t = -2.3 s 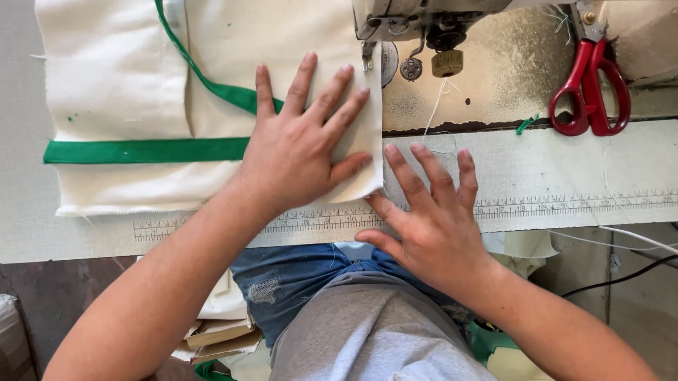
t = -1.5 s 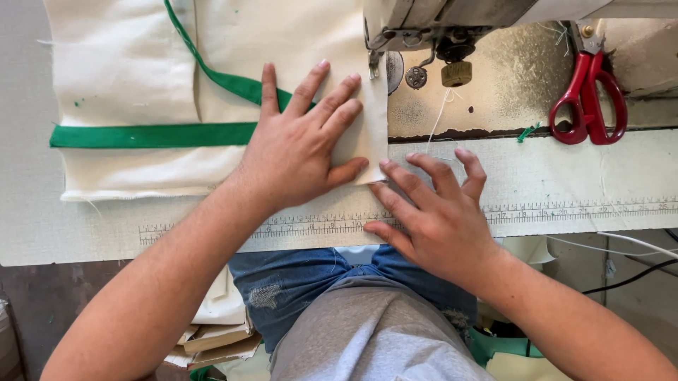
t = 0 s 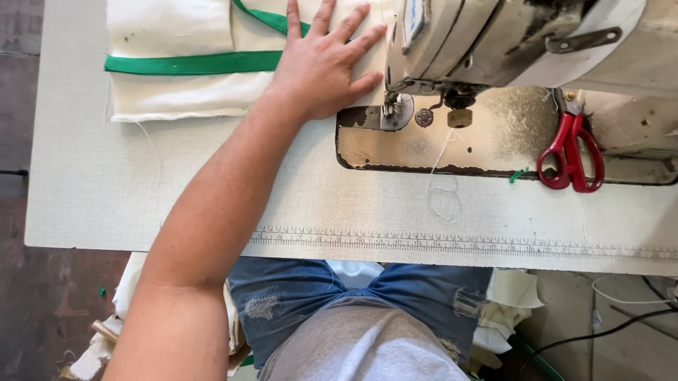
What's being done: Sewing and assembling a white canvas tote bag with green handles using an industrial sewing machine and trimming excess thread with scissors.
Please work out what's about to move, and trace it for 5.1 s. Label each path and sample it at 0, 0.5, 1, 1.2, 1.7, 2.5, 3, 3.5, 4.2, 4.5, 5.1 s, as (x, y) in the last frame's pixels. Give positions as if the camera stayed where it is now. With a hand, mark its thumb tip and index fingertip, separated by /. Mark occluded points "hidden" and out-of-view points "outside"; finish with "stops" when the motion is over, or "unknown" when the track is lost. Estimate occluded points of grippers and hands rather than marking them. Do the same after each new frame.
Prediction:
white canvas tote bag with green handles: (244, 37) (238, 26) (160, 115) (159, 140) (117, 177) (105, 196) (141, 208) (139, 201) (108, 217) (104, 176) (175, 180)
red-handled scissors: (570, 135) (570, 135) (570, 135) (563, 149) (548, 194) (393, 280) (398, 322) (437, 283) (379, 255) (550, 190) (574, 165)
left hand: (388, 75)/(387, 24) (387, 75)/(370, 10) (310, 110)/(274, 50) (300, 155)/(268, 90) (263, 162)/(213, 109) (194, 221)/(189, 196) (231, 177)/(191, 113) (255, 197)/(249, 137) (234, 222)/(226, 159) (202, 140)/(179, 102) (307, 138)/(311, 93)

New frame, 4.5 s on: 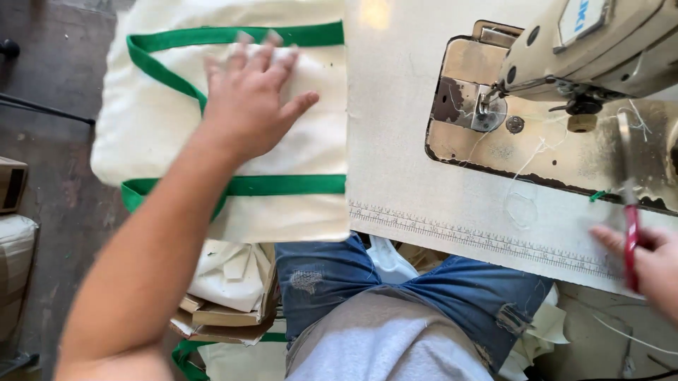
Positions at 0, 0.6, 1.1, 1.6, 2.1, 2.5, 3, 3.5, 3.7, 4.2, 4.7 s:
white canvas tote bag with green handles: (228, 116) (284, 132) (301, 133) (304, 138) (329, 152) (343, 154) (346, 159) (343, 156) (345, 153) (348, 147) (349, 139)
red-handled scissors: (630, 206) (665, 182) stops
left hand: (320, 98)/(299, 63) (408, 114)/(417, 74) (432, 141)/(445, 72) (445, 163)/(444, 94) (450, 177)/(463, 125) (469, 167)/(475, 112) (477, 167)/(479, 127) (457, 184)/(467, 155) (460, 194)/(473, 154) (463, 196)/(473, 147) (467, 179)/(477, 127)
right hand: (592, 230)/(612, 253) (457, 186)/(455, 143) (489, 112)/(500, 105) (561, 129)/(577, 141) (455, 168)/(476, 131) (472, 151)/(484, 129) (469, 190)/(484, 162) (459, 205)/(480, 154) (460, 202)/(479, 151) (462, 189)/(481, 140) (468, 171)/(487, 121)

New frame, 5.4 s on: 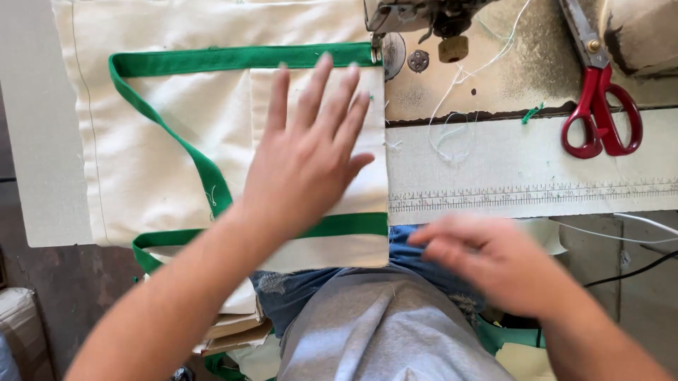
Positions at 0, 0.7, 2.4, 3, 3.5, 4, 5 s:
white canvas tote bag with green handles: (228, 138) (230, 141) (344, 176) (229, 153) (235, 143) (241, 144) (236, 130)
black smartphone: hidden hidden hidden hidden hidden (497, 77) outside
left hand: (371, 157)/(368, 96) (382, 141)/(370, 73) (397, 154)/(385, 70) (393, 162)/(372, 78) (393, 144)/(380, 69) (325, 164)/(281, 100) (391, 97)/(363, 35)
right hand: (424, 246)/(410, 233) (371, 255)/(373, 270) unknown

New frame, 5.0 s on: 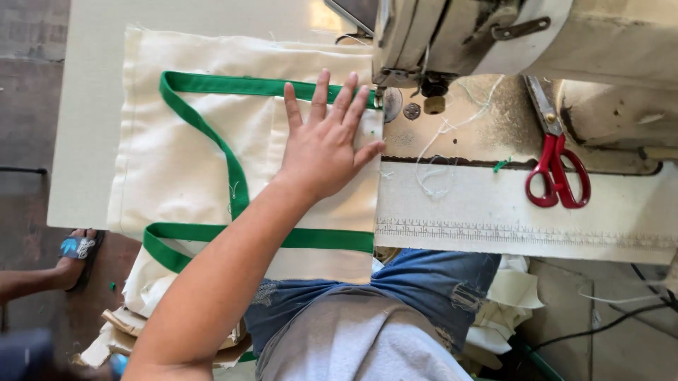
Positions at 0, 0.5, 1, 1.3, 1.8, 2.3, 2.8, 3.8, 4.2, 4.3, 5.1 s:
white canvas tote bag with green handles: (249, 157) (232, 159) (172, 172) (167, 170) (169, 168) (166, 173) (130, 171) (166, 117) (181, 129) (186, 128) (210, 132)
red-handled scissors: (553, 146) (553, 146) (551, 145) (562, 145) (426, 251) (342, 198) (367, 233) (524, 161) (527, 167) stops
left hand: (384, 148)/(367, 95) (354, 140)/(337, 87) (302, 130)/(303, 88) (218, 142)/(178, 97) (228, 155)/(168, 108) (224, 168)/(173, 110) (197, 189)/(184, 122) (299, 165)/(290, 111) (304, 178)/(298, 125) (311, 179)/(308, 125) (335, 110)/(332, 56)

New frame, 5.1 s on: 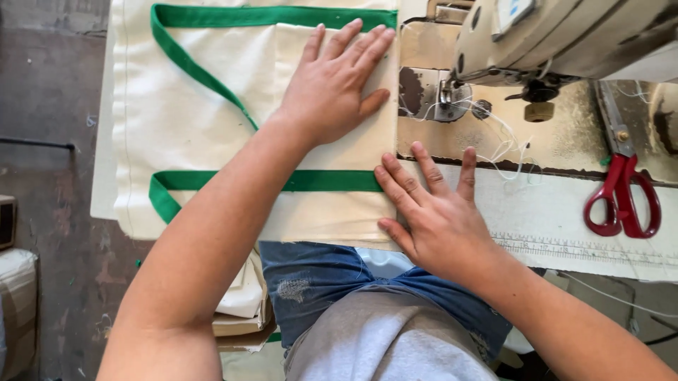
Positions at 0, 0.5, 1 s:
right hand: (378, 222)/(376, 167) (377, 233)/(376, 177) (376, 242)/(375, 186)

